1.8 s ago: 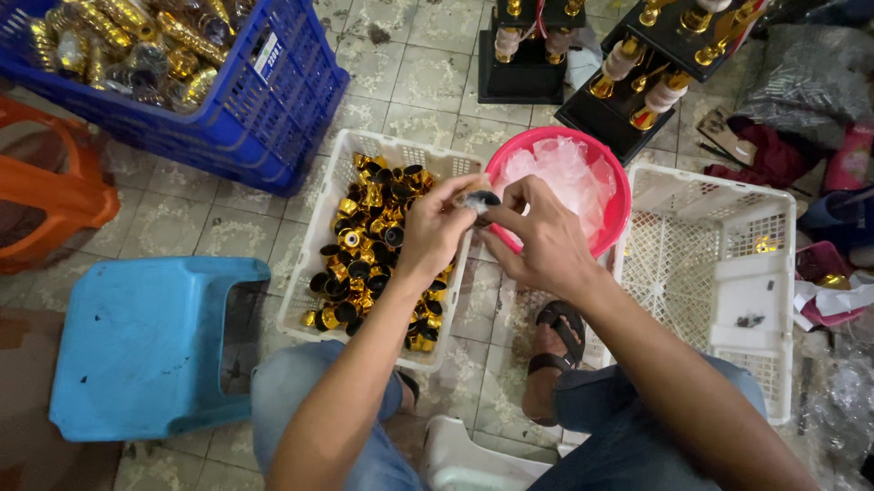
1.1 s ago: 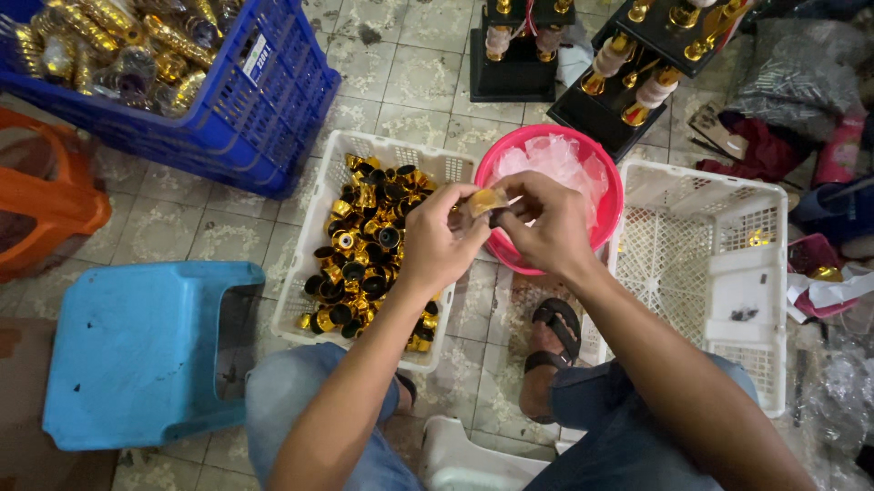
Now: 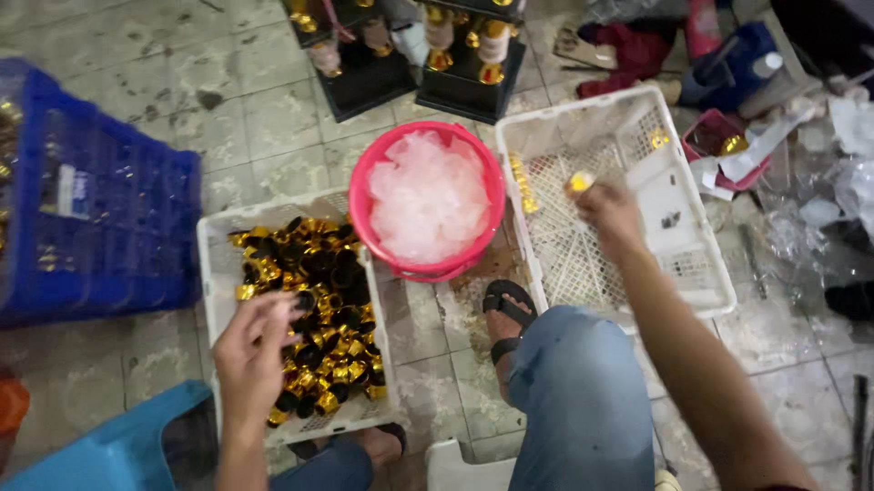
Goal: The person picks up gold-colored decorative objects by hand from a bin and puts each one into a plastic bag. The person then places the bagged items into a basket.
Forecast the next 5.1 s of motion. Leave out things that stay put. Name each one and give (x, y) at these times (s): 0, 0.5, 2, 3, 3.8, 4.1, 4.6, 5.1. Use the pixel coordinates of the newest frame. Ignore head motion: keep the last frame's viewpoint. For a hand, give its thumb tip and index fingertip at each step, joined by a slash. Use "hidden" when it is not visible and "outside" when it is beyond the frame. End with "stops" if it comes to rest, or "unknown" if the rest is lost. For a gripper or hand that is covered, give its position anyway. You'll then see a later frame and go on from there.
gold cap wrapped in clear plastic: (580, 184) (529, 223) hidden hidden hidden hidden hidden hidden
gold cap with black inside: hidden hidden hidden hidden hidden (290, 286) (341, 244) (333, 261)
small clear plastic bag: hidden hidden hidden (370, 211) (372, 215) (384, 195) (341, 218) (328, 230)
left hand: (284, 312)/(291, 299) (275, 307)/(288, 304) (266, 323)/(286, 310) (318, 315)/(318, 323) (319, 342)/(313, 340) (299, 284)/(293, 284) (334, 265)/(324, 241) (346, 263)/(334, 250)
right hand: (577, 195)/(586, 189) (527, 226)/(542, 227) (487, 206)/(487, 197) (396, 204)/(422, 207) (393, 217)/(407, 208) (394, 218)/(398, 202) (358, 229)/(348, 216) (351, 252)/(335, 242)

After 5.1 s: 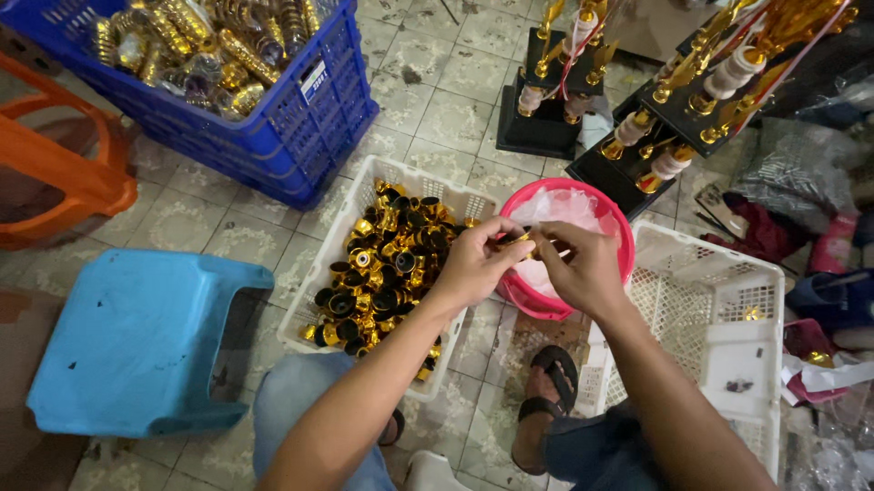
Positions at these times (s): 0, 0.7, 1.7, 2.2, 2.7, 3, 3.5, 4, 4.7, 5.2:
gold cap with black inside: (522, 241) (536, 252) (528, 243) (545, 222) (540, 221) (525, 233) (536, 214) (513, 219) (509, 216) (517, 236)
small clear plastic bag: (535, 218) (528, 209) (521, 230) (527, 205) (532, 213) (511, 208) (530, 219) (520, 229) (513, 224) (519, 234)
left hand: (533, 249)/(526, 235) (520, 230)/(496, 227) (509, 226)/(510, 230) (528, 234)/(527, 239) (551, 254)/(526, 245) (514, 224)/(483, 210) (540, 241)/(498, 209) (533, 237)/(510, 197) (521, 228)/(500, 195) (506, 232)/(496, 214)
right hand: (541, 243)/(534, 229) (541, 247)/(541, 227) (533, 237)/(540, 231) (551, 226)/(552, 240) (555, 225)/(559, 228) (538, 228)/(544, 231) (559, 219)/(560, 228) (541, 237)/(535, 232) (526, 233)/(529, 228) (527, 241)/(539, 215)

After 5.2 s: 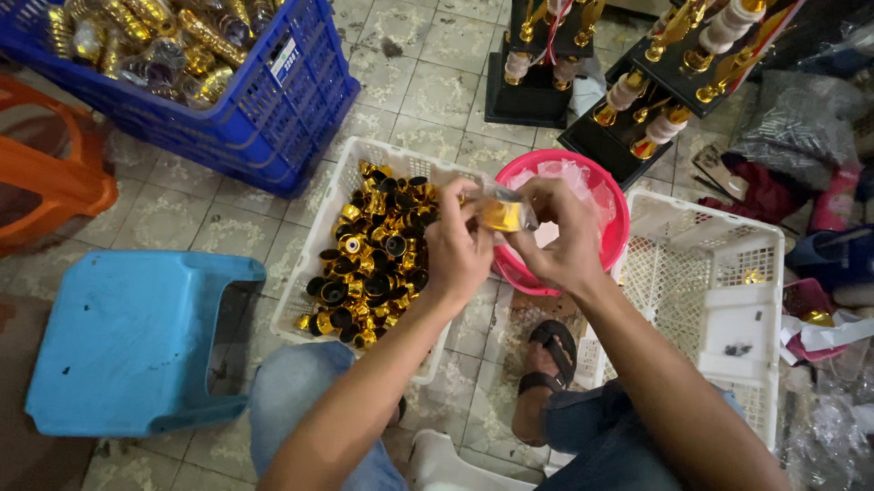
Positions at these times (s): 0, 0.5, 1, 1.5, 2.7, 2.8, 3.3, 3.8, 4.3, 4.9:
gold cap with black inside: (501, 214) (529, 195) (498, 200) (501, 213) (493, 227) (486, 233) (754, 189) (611, 298) (609, 289) hidden
small clear plastic bag: (504, 211) (528, 201) (507, 205) (507, 218) (493, 227) (486, 233) (754, 189) (611, 298) (609, 289) hidden
left hand: (490, 210)/(478, 192) (524, 236)/(506, 242) (509, 210)/(509, 184) (496, 198)/(516, 185) (494, 243)/(487, 218) (496, 240)/(486, 220) (505, 228)/(496, 224) (453, 225)/(453, 232) (454, 220)/(453, 226) (454, 236)/(452, 233)
right hand: (512, 219)/(524, 190) (545, 199)/(545, 192) (524, 198)/(524, 204) (513, 235)/(502, 221) (504, 255)/(489, 206) (501, 265)/(487, 211) (723, 203)/(751, 178) (609, 301)/(609, 303) (599, 288)/(609, 296) (616, 234)/(625, 241)

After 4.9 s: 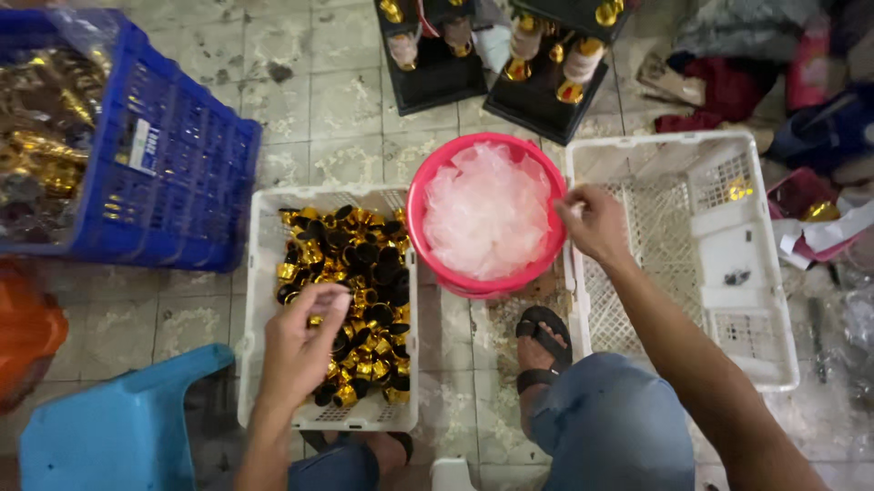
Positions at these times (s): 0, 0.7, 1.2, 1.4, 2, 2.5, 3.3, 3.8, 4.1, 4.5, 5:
small clear plastic bag: hidden (526, 190) (453, 263) (411, 250) (293, 282) (243, 313) (310, 266) (340, 275) (331, 236) (346, 253) (318, 249)
gold cap with black inside: hidden hidden hidden hidden hidden hidden (348, 257) (361, 299) (368, 262) (351, 240) (333, 257)
left hand: (342, 301)/(349, 290) (377, 297)/(375, 278) (408, 296)/(412, 294) (368, 279)/(367, 292) (274, 300)/(274, 291) (214, 304)/(207, 289) (296, 263)/(290, 270) (336, 271)/(340, 269) (361, 279)/(360, 267) (389, 305)/(389, 303) (326, 279)/(340, 263)
right hand: (556, 202)/(569, 206) (518, 168)/(536, 178) (477, 205)/(478, 225) (464, 180)/(471, 191) (367, 289)/(371, 285) (404, 324)/(405, 312) (353, 288)/(349, 228) (372, 308)/(368, 298) (369, 275)/(370, 261) (373, 251)/(375, 238) (364, 283)/(362, 250)

